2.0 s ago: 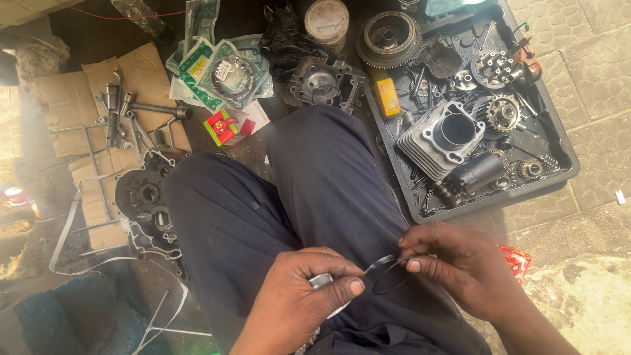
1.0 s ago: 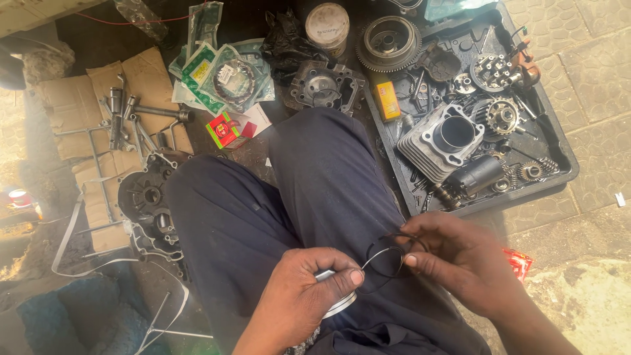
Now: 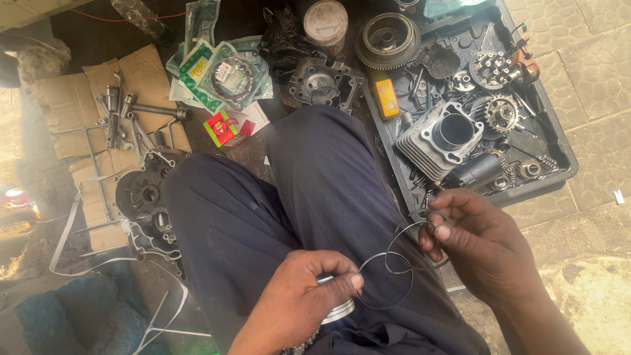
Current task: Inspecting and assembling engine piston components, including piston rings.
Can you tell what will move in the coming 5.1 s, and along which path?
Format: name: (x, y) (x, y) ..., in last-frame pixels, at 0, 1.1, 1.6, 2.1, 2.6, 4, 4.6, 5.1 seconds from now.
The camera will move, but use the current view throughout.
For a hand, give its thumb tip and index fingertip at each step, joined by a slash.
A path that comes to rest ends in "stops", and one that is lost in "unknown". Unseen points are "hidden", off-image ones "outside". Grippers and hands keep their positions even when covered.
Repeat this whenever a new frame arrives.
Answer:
silver engine piston: (336, 302) (341, 294) (338, 291) (319, 289) (325, 294) (283, 273) stops
thin metal piston ring: (385, 281) (379, 257) (376, 260) (373, 263) (369, 254) (357, 236) (344, 237) (336, 235)
thin metal piston ring: (418, 247) (412, 252) (411, 255) (484, 228) (464, 271) hidden hidden hidden
left hand: (360, 277)/(358, 286) (369, 295)/(362, 291) (376, 296)/(359, 298) (356, 289)/(345, 283) (354, 277)/(343, 284) (275, 306)/(288, 235) (304, 297)/(269, 251) (307, 294)/(272, 246)
right hand: (443, 227)/(434, 205) (417, 244)/(417, 220) (430, 254)/(434, 222) (497, 234)/(496, 211) (472, 273)/(471, 259) (382, 238)/(380, 227) (336, 279)/(339, 258) (331, 278)/(333, 261)

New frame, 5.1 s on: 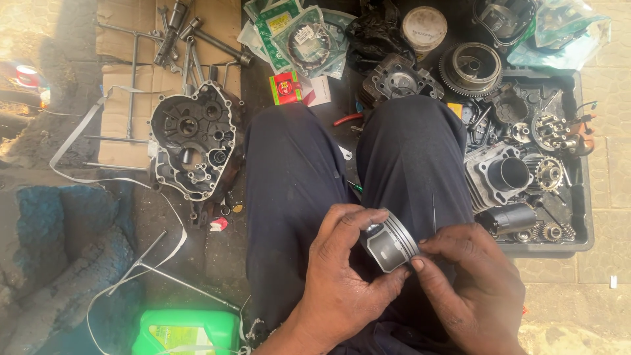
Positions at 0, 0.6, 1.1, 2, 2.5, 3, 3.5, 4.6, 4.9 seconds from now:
silver engine piston: (390, 242) (390, 242) (388, 243) (372, 235) (362, 231) (362, 232) (361, 233) (359, 233) (363, 237)
thin metal piston ring: (434, 223) (432, 222) (434, 221) (427, 216) (380, 225) stops
left hand: (405, 270)/(386, 213) (406, 275)/(381, 212) (405, 275)/(381, 214) (393, 266)/(365, 215) (382, 255)/(348, 210) (385, 255)/(348, 211) (383, 254)/(348, 210) (381, 255)/(346, 213) (385, 264)/(351, 216)
right hand: (416, 262)/(424, 246) (418, 263)/(424, 248) (416, 260)/(424, 246) (426, 249)/(434, 224) (405, 256)/(407, 247) (402, 255)/(404, 246) (403, 255)/(401, 245) (401, 254)/(399, 246) (399, 258)/(405, 254)

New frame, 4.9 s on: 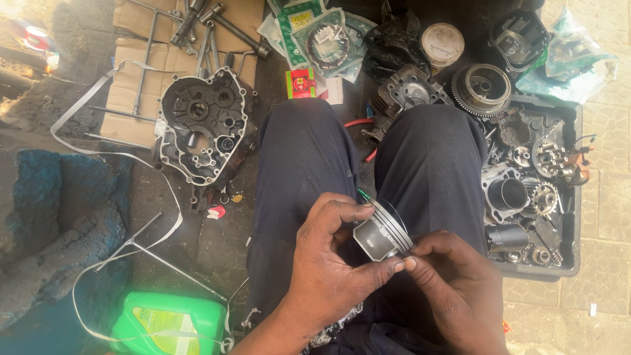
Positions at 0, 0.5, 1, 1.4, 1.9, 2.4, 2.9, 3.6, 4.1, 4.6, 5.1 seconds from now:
silver engine piston: (382, 235) (387, 243) (375, 239) (385, 249) (385, 241) (393, 288) (398, 330) (386, 336) (390, 336) (391, 336) (383, 333)
thin metal piston ring: (391, 225) (402, 239) (391, 237) (394, 248) (383, 240) (387, 290) hidden hidden hidden hidden hidden
left hand: (400, 263)/(372, 213) (406, 283)/(381, 219) (386, 266)/(375, 212) (372, 266)/(382, 217) (357, 256)/(377, 209) (358, 293)/(394, 247) outside/(411, 316) (387, 348)/(403, 323) (389, 354)/(408, 304) (391, 352)/(404, 305) (390, 347)/(395, 309)
right hand: (408, 260)/(413, 257) (410, 272)/(412, 257) (414, 269)/(410, 256) (415, 233)/(407, 222) (410, 224)/(406, 202) (410, 267)/(406, 256) (428, 340)/(414, 311) (414, 342)/(402, 317) (414, 333)/(405, 312) (412, 338)/(397, 331) (423, 343)/(397, 334)

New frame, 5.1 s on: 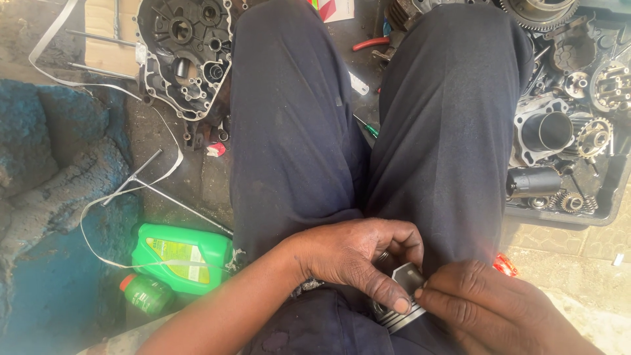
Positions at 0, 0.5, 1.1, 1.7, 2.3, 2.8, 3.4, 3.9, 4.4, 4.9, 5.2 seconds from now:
silver engine piston: (402, 297) (403, 298) (407, 297) (407, 297) (417, 261) (420, 253) (426, 245) (416, 219) (428, 223) stops
left hand: (409, 315)/(418, 270) (411, 315)/(417, 271) (411, 321)/(417, 272) (410, 322)/(416, 271) (413, 295)/(414, 230) (419, 294)/(414, 224) (432, 289)/(427, 216) (413, 238)/(412, 189) (430, 225)/(417, 192) (436, 229)/(426, 192) (433, 231)/(423, 195)
right hand: (446, 305)/(418, 293) (440, 315)/(427, 297) (435, 313)/(439, 297) (432, 314)/(438, 295) (398, 300)/(444, 241) (406, 284)/(439, 221) (415, 282)/(442, 213) (534, 238)/(539, 224) (463, 261)/(466, 255) (457, 257)/(457, 256) (461, 263)/(462, 260)

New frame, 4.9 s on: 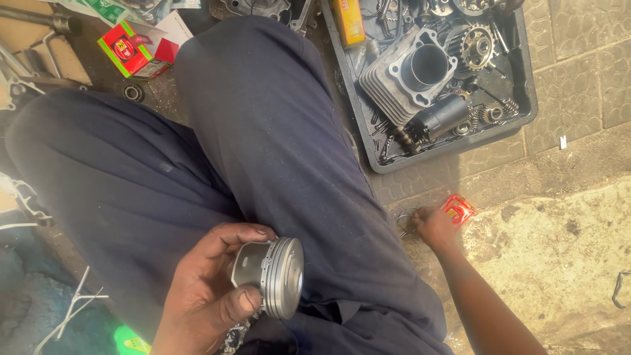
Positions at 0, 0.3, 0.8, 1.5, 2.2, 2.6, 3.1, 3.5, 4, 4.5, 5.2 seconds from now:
silver engine piston: (269, 276) (269, 279) (267, 287) (261, 294) (235, 296) (192, 290) (186, 248) (184, 248) (188, 246) (194, 251) (193, 254)
thin metal piston ring: (408, 224) (407, 219) (413, 222) (408, 210) (402, 205) (315, 215) (173, 257) (171, 255) (172, 254) (175, 259) (164, 266)
left hand: (253, 295)/(265, 238) (250, 300)/(265, 241) (251, 310)/(263, 247) (247, 314)/(260, 253) (259, 342)/(218, 271) (132, 285)/(190, 254) (146, 239)/(189, 237) (142, 238)/(190, 236) (147, 237)/(197, 232) (148, 240)/(201, 239) (152, 239)/(201, 242)
right hand: (415, 218)/(416, 216) (417, 224)/(418, 220) (415, 215)/(415, 213) (421, 206)/(416, 196) (432, 206)/(430, 189) (352, 229)/(348, 214) (210, 273)/(201, 270) (202, 279)/(191, 275) (201, 281)/(191, 276) (209, 273)/(201, 263) (203, 276)/(193, 267)

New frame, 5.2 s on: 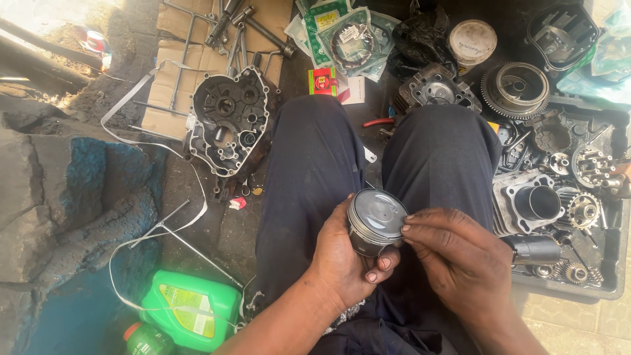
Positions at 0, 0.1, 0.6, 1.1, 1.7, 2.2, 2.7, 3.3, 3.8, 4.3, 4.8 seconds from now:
silver engine piston: (377, 222) (376, 223) (375, 219) (375, 218) (379, 223) (386, 214) (383, 228) (405, 283) (428, 346) (419, 331) (421, 304)
thin metal piston ring: (381, 215) (381, 217) (392, 215) (394, 213) (384, 214) (386, 212) (385, 227) (406, 282) hidden hidden hidden
left hand: (349, 197)/(395, 216) (351, 197)/(396, 218) (347, 194)/(391, 212) (347, 194)/(392, 212) (352, 194)/(394, 219) (353, 208)/(379, 185) (411, 273)/(387, 186) (407, 322)/(418, 211) outside/(446, 290) outside/(436, 253) (405, 349)/(422, 247)
right hand: (404, 236)/(409, 225) (405, 235)/(408, 227) (399, 254)/(397, 239) (399, 251)/(396, 236) (407, 244)/(405, 229) (408, 244)/(411, 231) (419, 255)/(417, 249) (429, 259)/(438, 246) (405, 316)/(425, 279) outside/(419, 308) (440, 346)/(430, 285)

